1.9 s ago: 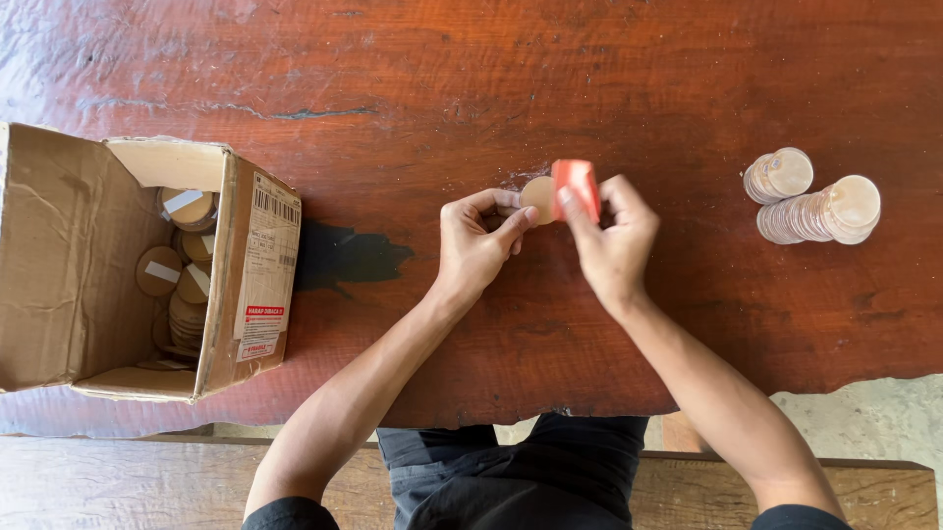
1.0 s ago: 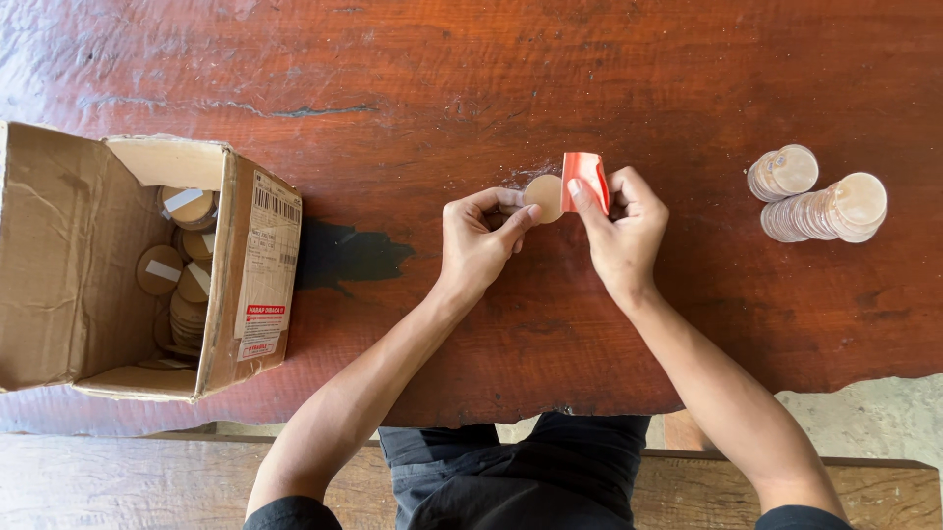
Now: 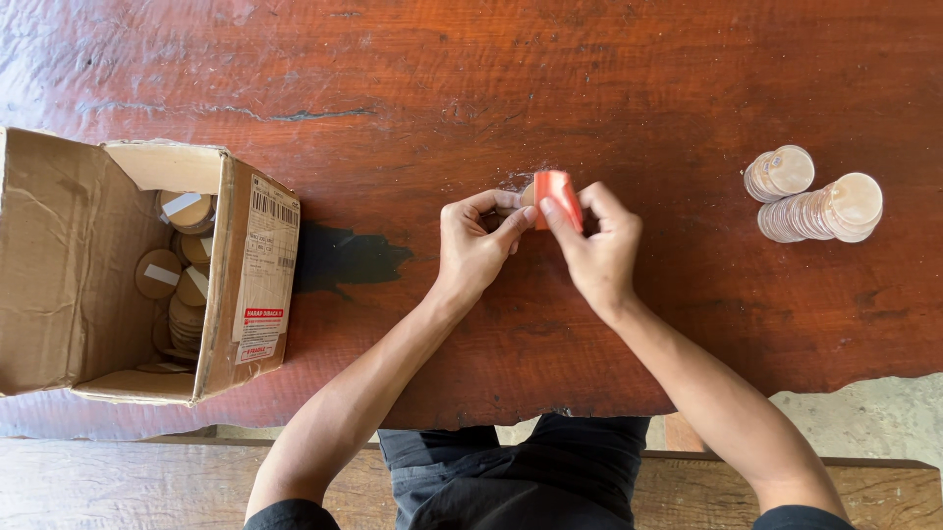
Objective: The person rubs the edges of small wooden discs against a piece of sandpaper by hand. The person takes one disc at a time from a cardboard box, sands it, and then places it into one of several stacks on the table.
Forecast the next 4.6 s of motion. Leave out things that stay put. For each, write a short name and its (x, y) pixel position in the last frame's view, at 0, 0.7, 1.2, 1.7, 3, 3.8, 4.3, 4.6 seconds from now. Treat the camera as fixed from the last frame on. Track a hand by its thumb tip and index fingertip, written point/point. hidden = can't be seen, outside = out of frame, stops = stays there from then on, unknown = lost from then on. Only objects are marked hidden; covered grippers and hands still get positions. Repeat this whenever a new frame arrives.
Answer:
folded orange sandpaper: (557, 197) (583, 180) (562, 194) (553, 201) (553, 197) (551, 199) (556, 193) (550, 199)
right hand: (547, 197)/(567, 214) (572, 180)/(591, 202) (551, 197)/(573, 214) (544, 202)/(564, 226) (543, 199)/(564, 215) (542, 202)/(561, 219) (550, 195)/(567, 210) (539, 202)/(560, 216)

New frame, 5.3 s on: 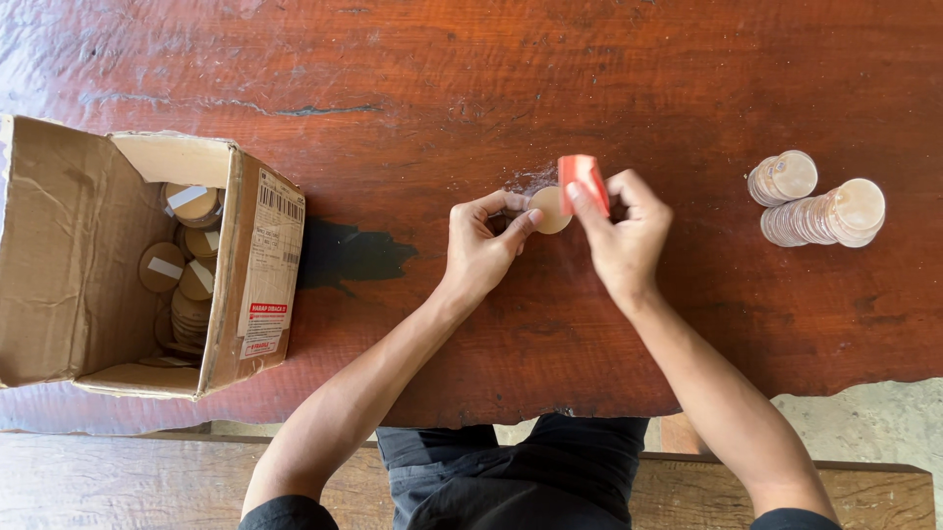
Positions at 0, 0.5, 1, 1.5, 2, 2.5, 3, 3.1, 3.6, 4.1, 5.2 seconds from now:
folded orange sandpaper: (582, 184) (557, 198) (562, 195) (582, 181) (584, 180) (559, 194) (557, 199) (575, 184) (583, 180) (562, 191) (578, 180)
right hand: (574, 180)/(593, 200) (545, 200)/(567, 215) (553, 193)/(573, 207) (574, 178)/(593, 197) (576, 181)/(594, 199) (550, 199)/(570, 213) (548, 200)/(568, 217) (570, 184)/(586, 202) (578, 178)/(594, 198) (556, 195)/(573, 207) (574, 176)/(588, 189)

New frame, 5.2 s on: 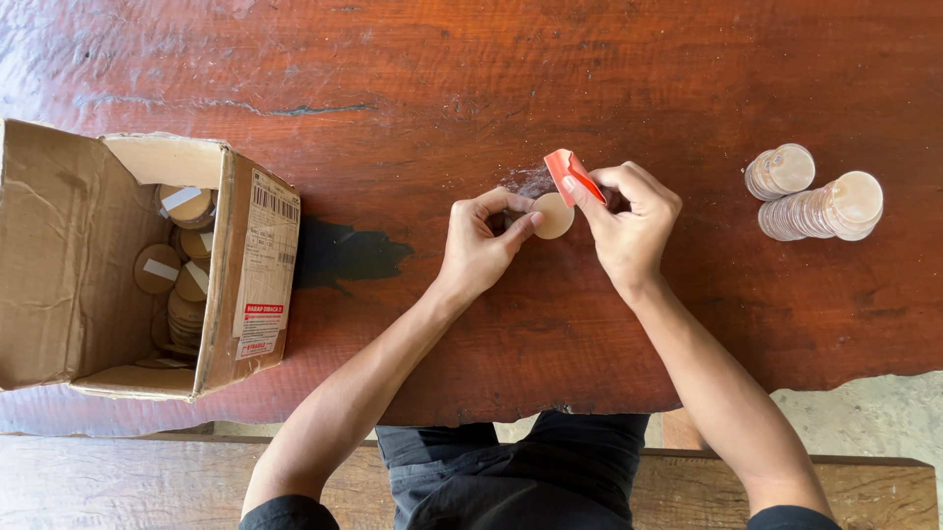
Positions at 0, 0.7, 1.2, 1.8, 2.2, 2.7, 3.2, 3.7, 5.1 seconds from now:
folded orange sandpaper: (572, 177) (552, 193) (562, 186) (543, 205) (542, 207) (549, 194) (596, 160) (591, 163) (589, 170)
small wooden disc: (551, 215) (552, 219) (556, 221) (552, 223) (552, 223) (552, 221) (570, 174) (831, 141) (794, 172)
left hand: (536, 213)/(538, 209) (538, 217)/(537, 216) (540, 221)/(534, 219) (539, 221)/(532, 220) (540, 221)/(531, 221) (541, 220)/(533, 217) (555, 169)/(556, 168) (826, 130)/(797, 158) (212, 334)/(212, 312)
right hand: (567, 173)/(582, 186) (544, 193)/(552, 190) (560, 182)/(565, 183) (538, 199)/(542, 199) (535, 202)/(541, 205) (544, 194)/(550, 193) (596, 163)/(603, 174) (586, 168)/(600, 177) (589, 178)/(598, 185)

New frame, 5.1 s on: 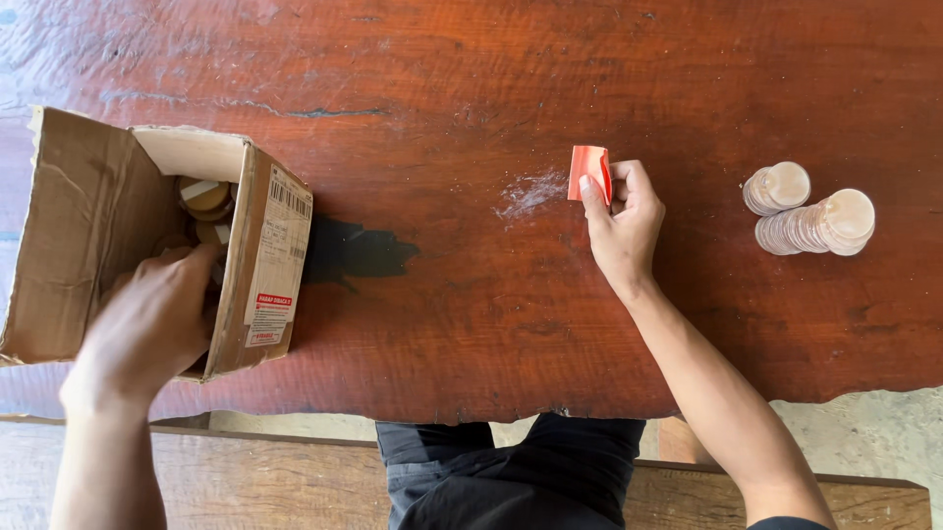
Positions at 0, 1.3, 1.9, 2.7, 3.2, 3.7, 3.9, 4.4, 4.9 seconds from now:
folded orange sandpaper: (589, 172) (587, 173) (603, 170) (594, 196) (576, 216) (579, 209) (572, 215) (556, 224) (554, 223)
small wooden disc: hidden (174, 218) (314, 211) (536, 190) stops
left hand: (219, 314)/(220, 293) (154, 218)/(145, 229) (299, 227)/(291, 216) (528, 200)/(520, 199) (537, 206)/(529, 204) stops
right hand: (589, 179)/(597, 187) (584, 179)/(595, 186) (595, 173)/(609, 188) (588, 202)/(616, 148) (569, 203)/(579, 198) (570, 195)/(575, 209) (563, 201)/(572, 221) (547, 214)/(555, 229) (545, 214)/(554, 230)

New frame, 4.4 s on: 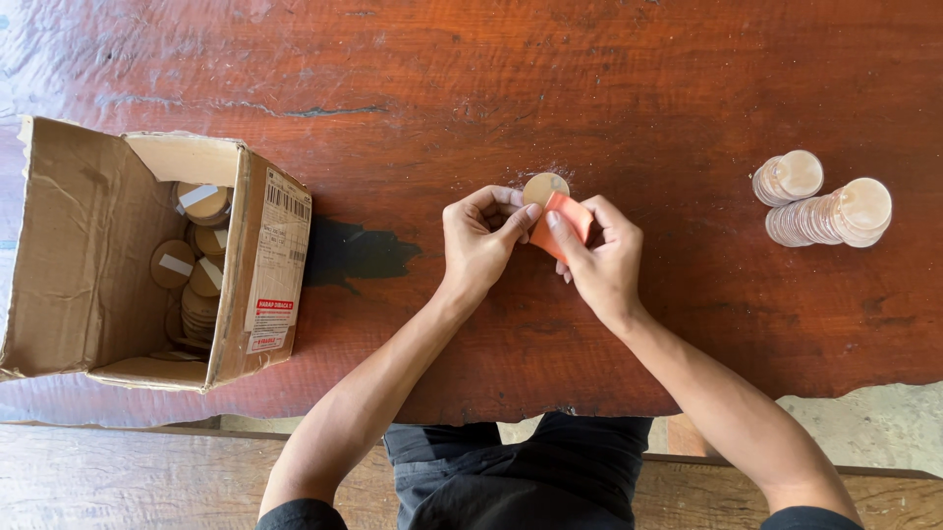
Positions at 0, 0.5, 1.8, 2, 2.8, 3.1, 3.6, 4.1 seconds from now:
folded orange sandpaper: (561, 225) (559, 225) (567, 219) (581, 205) (585, 205) (575, 210) (588, 199) (583, 202)
right hand: (552, 215)/(561, 230) (550, 215)/(559, 231) (559, 211)/(575, 228) (581, 196)/(592, 215) (578, 194)/(595, 212) (566, 201)/(585, 214) (581, 189)/(598, 206) (577, 192)/(595, 211)

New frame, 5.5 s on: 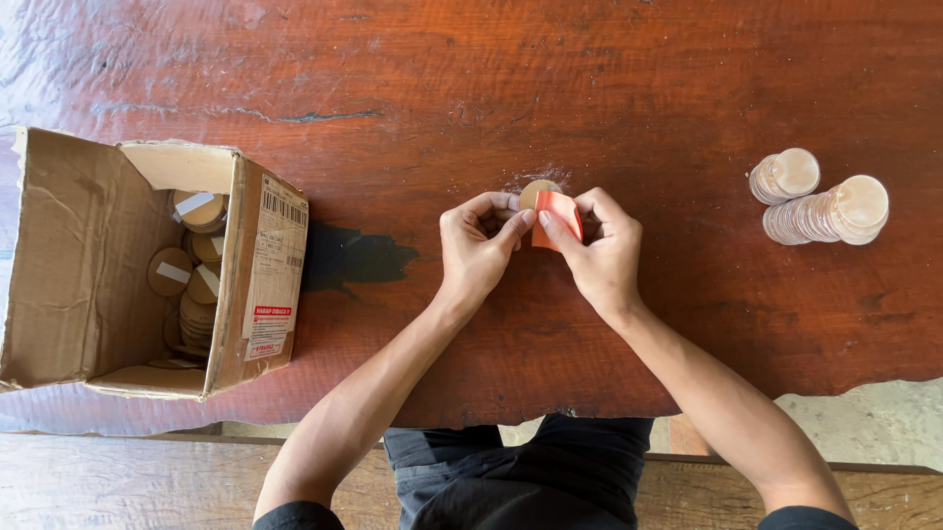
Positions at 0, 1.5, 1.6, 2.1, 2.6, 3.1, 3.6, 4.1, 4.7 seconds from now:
folded orange sandpaper: (557, 219) (584, 197) (577, 202) (557, 217) (558, 216) (563, 210) (583, 197) (584, 195) (555, 212)
right hand: (544, 209)/(564, 223) (574, 189)/(594, 204) (565, 195)/(586, 210) (547, 209)/(567, 216) (548, 206)/(568, 218) (553, 201)/(573, 213) (575, 184)/(591, 193) (576, 186)/(592, 197) (548, 204)/(564, 216)

